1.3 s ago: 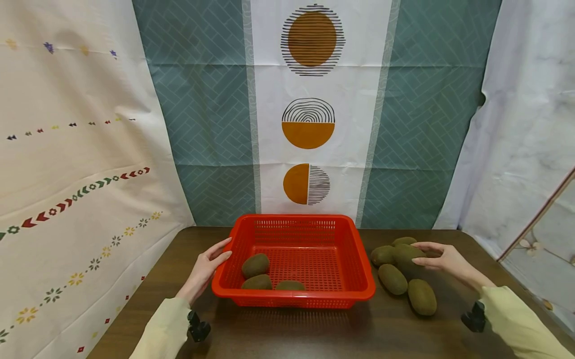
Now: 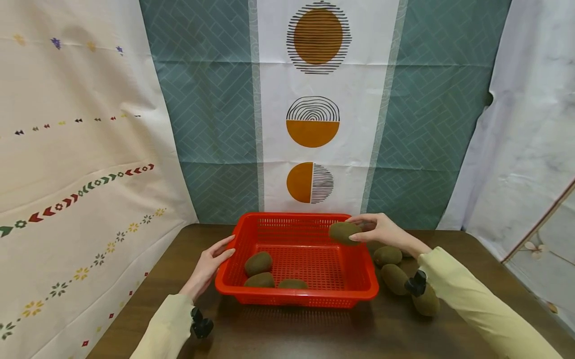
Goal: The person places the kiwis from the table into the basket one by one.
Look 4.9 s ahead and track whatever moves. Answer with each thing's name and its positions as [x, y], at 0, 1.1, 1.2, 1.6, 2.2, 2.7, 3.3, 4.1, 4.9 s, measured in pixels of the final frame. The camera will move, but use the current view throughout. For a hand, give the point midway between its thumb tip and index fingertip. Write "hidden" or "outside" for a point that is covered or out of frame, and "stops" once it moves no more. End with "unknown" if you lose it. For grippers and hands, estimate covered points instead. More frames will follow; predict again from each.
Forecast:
brown kiwi: [345, 232] [295, 244] [293, 247] [288, 260] [286, 269] stops
right hand: [348, 230] [295, 242] [293, 244] [286, 256] [283, 265] [284, 266] [291, 247] [330, 221] [393, 226]

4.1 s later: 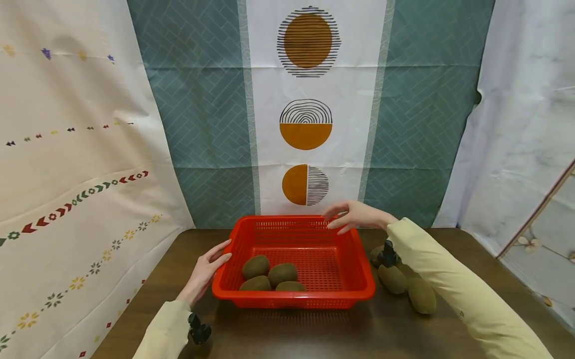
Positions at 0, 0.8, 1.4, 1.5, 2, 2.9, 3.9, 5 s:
brown kiwi: [405, 245] [405, 245] [405, 245] [405, 245] [405, 245] [407, 246] [409, 241] [383, 226]
right hand: [325, 222] [387, 226] [409, 238] [410, 239] [407, 239] [407, 246] [409, 241] [383, 226]

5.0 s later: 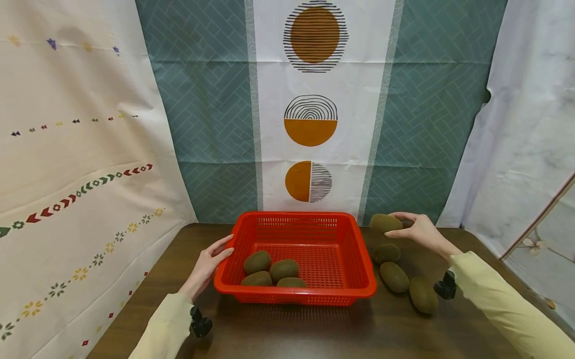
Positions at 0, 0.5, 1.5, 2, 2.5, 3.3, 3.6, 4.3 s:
brown kiwi: [386, 224] [358, 217] [303, 223] [295, 235] [288, 245] [284, 251] stops
right hand: [386, 225] [358, 216] [301, 223] [292, 236] [285, 244] [280, 251] [281, 250] [285, 236]

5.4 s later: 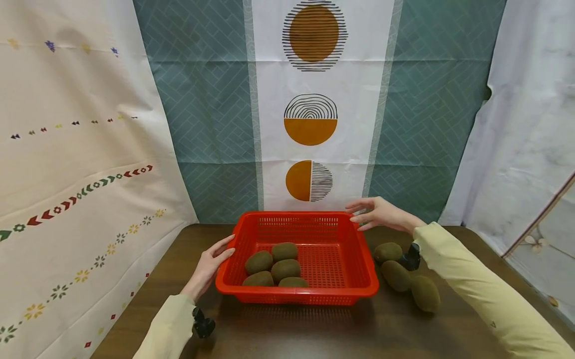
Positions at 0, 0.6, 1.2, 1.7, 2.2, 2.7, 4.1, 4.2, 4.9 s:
brown kiwi: [426, 293] [426, 293] [426, 293] [427, 292] [429, 294] [431, 291] [363, 237] [356, 237] [323, 253]
right hand: [348, 214] [394, 242] [423, 270] [424, 282] [426, 287] [428, 284] [360, 232] [352, 232] [317, 250]

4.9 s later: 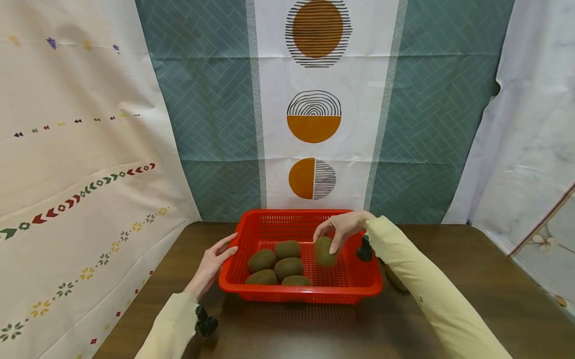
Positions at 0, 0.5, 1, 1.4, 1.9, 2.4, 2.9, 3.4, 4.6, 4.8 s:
brown kiwi: [326, 251] [320, 268] [321, 273] stops
right hand: [320, 249] [315, 264] [315, 271] [314, 272] [312, 262] [314, 245] [332, 226] [360, 222] [396, 238] [396, 241]

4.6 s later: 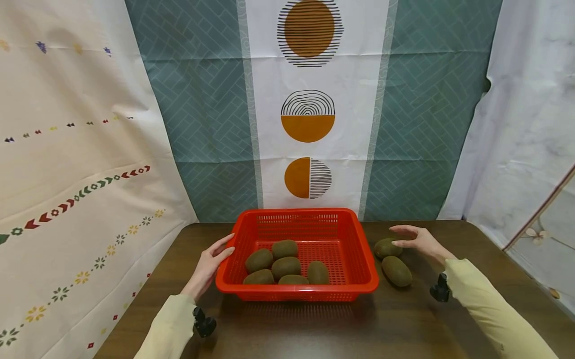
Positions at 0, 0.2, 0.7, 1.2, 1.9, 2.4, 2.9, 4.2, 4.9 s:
brown kiwi: [388, 248] [388, 248] [388, 249] [388, 248] [390, 233] [374, 215] [347, 211] [307, 235] [307, 242]
right hand: [391, 236] [392, 239] [388, 243] [387, 245] [391, 230] [376, 212] [348, 206] [306, 230] [306, 238]

